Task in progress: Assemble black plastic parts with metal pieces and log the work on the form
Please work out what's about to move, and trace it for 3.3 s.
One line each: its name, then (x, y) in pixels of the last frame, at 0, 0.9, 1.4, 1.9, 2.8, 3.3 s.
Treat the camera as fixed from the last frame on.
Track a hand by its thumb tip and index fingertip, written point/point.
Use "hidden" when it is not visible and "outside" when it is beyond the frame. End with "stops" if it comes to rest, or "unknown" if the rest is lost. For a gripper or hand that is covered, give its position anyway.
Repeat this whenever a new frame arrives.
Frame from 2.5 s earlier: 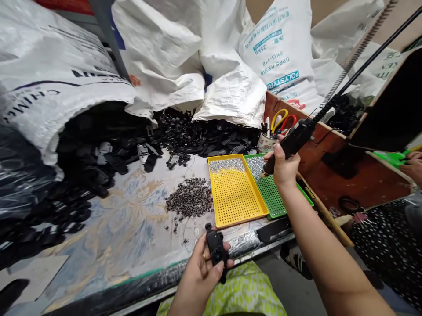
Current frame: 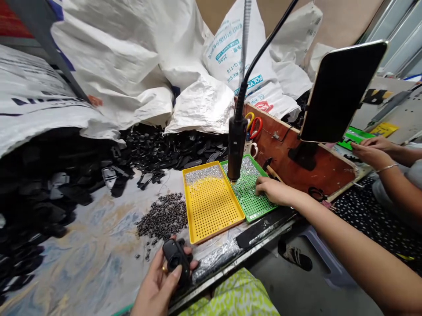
right hand: (265, 189)/(254, 194) (247, 180)/(233, 180) (265, 202)/(252, 208) unknown

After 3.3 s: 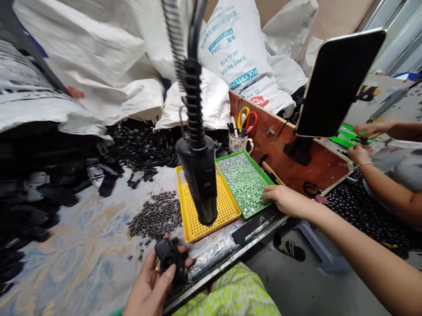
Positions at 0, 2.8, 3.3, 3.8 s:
green tray of screws: (245, 183) (249, 181) (247, 176) (244, 173)
right hand: (275, 199)/(263, 205) (268, 200)/(266, 203) (268, 189)/(263, 189) (265, 187)/(259, 186)

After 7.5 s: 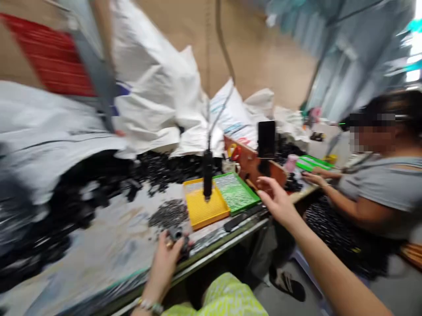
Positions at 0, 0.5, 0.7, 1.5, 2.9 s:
black electric screwdriver: (208, 173) (210, 174) (235, 170) (235, 176) (205, 189)
right hand: (257, 192)/(256, 179) (202, 179)/(204, 172) (227, 172)/(229, 170) (227, 177)/(229, 178) (189, 202)/(187, 192)

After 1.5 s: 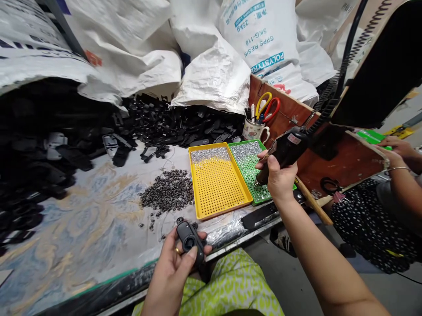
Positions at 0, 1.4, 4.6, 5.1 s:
black electric screwdriver: (282, 154) (233, 203) (258, 131) (258, 131)
right hand: (269, 155)/(269, 155) (191, 248)/(189, 209) (242, 198)/(239, 196) (248, 206)/(242, 199)

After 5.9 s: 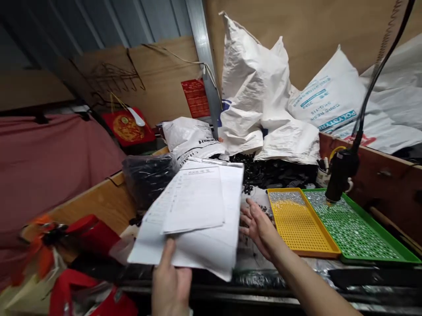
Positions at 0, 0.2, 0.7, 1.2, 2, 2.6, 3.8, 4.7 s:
clipboard with paper forms: (193, 215) (243, 236) (282, 255) (278, 251) (282, 251) (280, 246) (283, 262) (285, 270)
left hand: (172, 235)/(164, 226) (226, 256)/(216, 242) (267, 290)/(267, 279) (239, 217)/(241, 225) (234, 234)/(238, 242) (238, 236)/(238, 239) (267, 269)/(246, 246) (263, 264)/(249, 241)
right hand: (252, 204)/(244, 197) (270, 217)/(272, 202) (296, 226)/(297, 212) (295, 225)/(296, 212) (297, 224)/(296, 213) (297, 223)/(297, 213) (273, 264)/(268, 238) (285, 255)/(277, 232)

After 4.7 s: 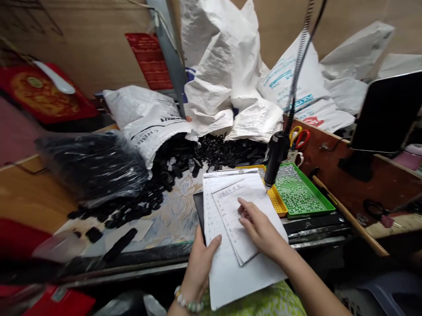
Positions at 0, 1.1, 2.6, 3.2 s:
clipboard with paper forms: (239, 233) (239, 225) (243, 225) (236, 225)
left hand: (220, 232)/(210, 216) (218, 223)/(213, 211) (217, 223)/(214, 213) (216, 219)/(209, 213)
right hand: (239, 221)/(234, 203) (242, 227)/(232, 213) (240, 259)/(234, 241) (328, 212)/(325, 206)

